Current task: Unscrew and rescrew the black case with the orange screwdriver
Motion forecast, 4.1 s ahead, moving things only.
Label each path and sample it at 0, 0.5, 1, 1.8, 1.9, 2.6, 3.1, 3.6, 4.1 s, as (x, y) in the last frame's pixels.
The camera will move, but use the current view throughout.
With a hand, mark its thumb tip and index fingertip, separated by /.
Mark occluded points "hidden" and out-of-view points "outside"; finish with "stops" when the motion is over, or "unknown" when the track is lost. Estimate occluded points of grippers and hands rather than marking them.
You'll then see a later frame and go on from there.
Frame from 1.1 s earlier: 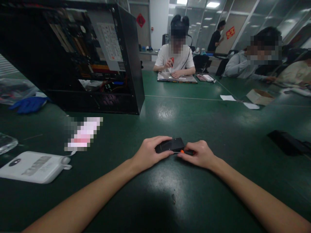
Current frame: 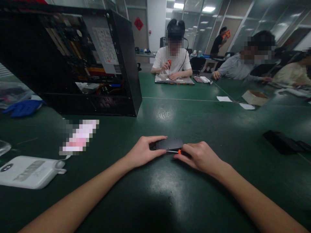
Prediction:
orange and black screwdriver: (181, 152) (189, 137) (182, 141) (184, 146) stops
black case with green circuit board: (168, 148) (168, 148) (168, 148) (168, 148) (168, 148) (165, 150) (218, 142) outside outside
flat black case lid: (168, 143) (154, 130) (154, 137) (155, 136) (155, 136) (155, 136) (155, 137) (168, 143) hidden
left hand: (166, 151)/(169, 138) (152, 128)/(155, 136) (150, 132)/(151, 132) (150, 134)/(154, 133) (150, 134)/(154, 134) (150, 135)/(152, 135) (151, 134)/(153, 135) (162, 144)/(165, 143) (173, 172)/(178, 171)
right hand: (177, 157)/(183, 155) (187, 141)/(186, 137) (185, 144)/(182, 142) (202, 114)/(209, 88) (218, 86)/(236, 55) (166, 158)/(157, 141) (221, 147)/(217, 127) outside (175, 167)/(167, 169)

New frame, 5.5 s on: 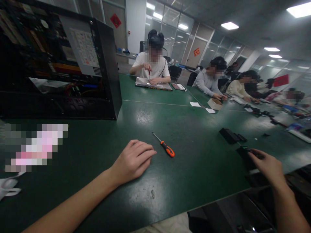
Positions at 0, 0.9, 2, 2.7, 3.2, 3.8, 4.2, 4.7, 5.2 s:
orange and black screwdriver: (164, 146) (164, 146) (164, 146) (164, 146) (164, 146) (163, 144) (171, 136) (165, 134) (160, 136)
black case with green circuit board: (228, 137) (228, 137) (228, 137) (228, 136) (157, 151) (150, 154) (150, 154) (148, 154) (147, 155)
flat black case lid: (229, 134) (229, 134) (229, 134) (229, 133) (157, 147) (150, 150) (150, 150) (148, 150) (147, 152)
left hand: (149, 157)/(156, 154) (150, 156)/(156, 155) (151, 161)/(157, 160) (150, 158)/(157, 152) (150, 155)/(151, 136) (153, 156)/(155, 147) stops

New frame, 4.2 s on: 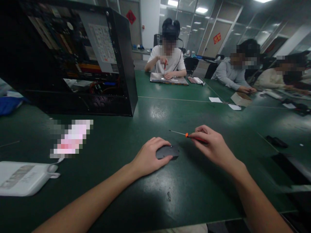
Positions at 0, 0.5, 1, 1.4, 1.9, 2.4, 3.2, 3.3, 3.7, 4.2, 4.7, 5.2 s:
orange and black screwdriver: (190, 136) (188, 135) (181, 137) (178, 136) (173, 142) (171, 144) (170, 147) (171, 148) (169, 150) (198, 135) (196, 136) (190, 136)
right hand: (193, 141)/(188, 138) (187, 133)/(191, 128) (184, 137)/(178, 132) (183, 139)/(170, 133) (173, 144)/(170, 145) (169, 149)/(167, 148) (174, 151)/(165, 156) (173, 155)/(165, 158) (173, 154)/(166, 154) (200, 125)/(207, 135) (198, 127)/(203, 135) (186, 129)/(190, 132)

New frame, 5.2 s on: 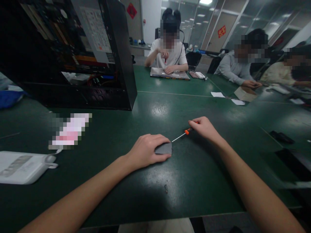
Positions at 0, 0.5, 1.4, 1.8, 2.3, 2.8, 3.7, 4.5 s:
orange and black screwdriver: (190, 130) (180, 136) (176, 136) (179, 136) (177, 134) (173, 137) (171, 139) (179, 125)
black case with green circuit board: (162, 151) (162, 151) (158, 140) (156, 141) (157, 137) stops
flat black case lid: (162, 148) (162, 148) (158, 135) (156, 136) (157, 133) (158, 134) (158, 134) (146, 122)
left hand: (169, 156)/(170, 144) (169, 156)/(170, 144) (161, 141)/(161, 132) (157, 144)/(160, 133) (158, 141)/(158, 131) (159, 142)/(159, 132) (158, 143)/(158, 131) (143, 120)/(146, 126)
right hand: (185, 123)/(190, 127) (176, 128)/(184, 139) (174, 131)/(181, 140) (177, 133)/(183, 138) (176, 134)/(183, 137) (171, 142)/(180, 141) (170, 144)/(178, 143) (179, 128)/(182, 131)

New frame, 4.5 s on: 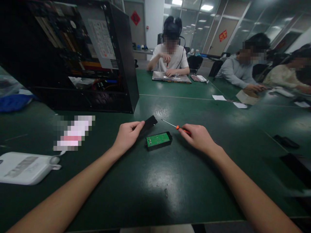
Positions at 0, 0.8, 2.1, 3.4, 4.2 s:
orange and black screwdriver: (180, 129) (172, 135) stops
black case with green circuit board: (158, 141) (156, 141) (157, 143) hidden (266, 141)
flat black case lid: (147, 125) (147, 130) (149, 129) (154, 132) (164, 146)
left hand: (145, 123)/(147, 129) (144, 130)/(143, 131) (146, 130)/(149, 127) (150, 131)/(152, 130) (159, 144)/(162, 144)
right hand: (180, 131)/(183, 134) (161, 151)/(160, 131) (158, 152)/(156, 136) unknown

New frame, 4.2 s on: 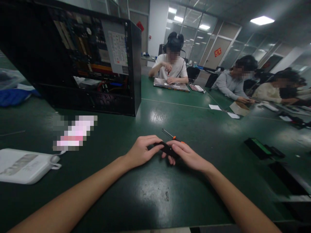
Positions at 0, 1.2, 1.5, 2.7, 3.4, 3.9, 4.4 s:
black case with green circuit board: (258, 149) (258, 149) (258, 149) (255, 148) (251, 147) (249, 148) (256, 148)
flat black case lid: (167, 149) (259, 145) (258, 145) (255, 144) (251, 142) (250, 143) (258, 144)
left hand: (163, 146)/(165, 147) (159, 141)/(162, 144) (159, 141)/(161, 145) (160, 143)/(161, 148) (162, 147)/(162, 151) stops
right hand: (171, 146)/(164, 150) (262, 143)/(264, 140) (257, 146)/(260, 143) (252, 144)/(255, 140) (247, 145)/(252, 139) (243, 141)/(250, 138) (285, 170)/(291, 173)

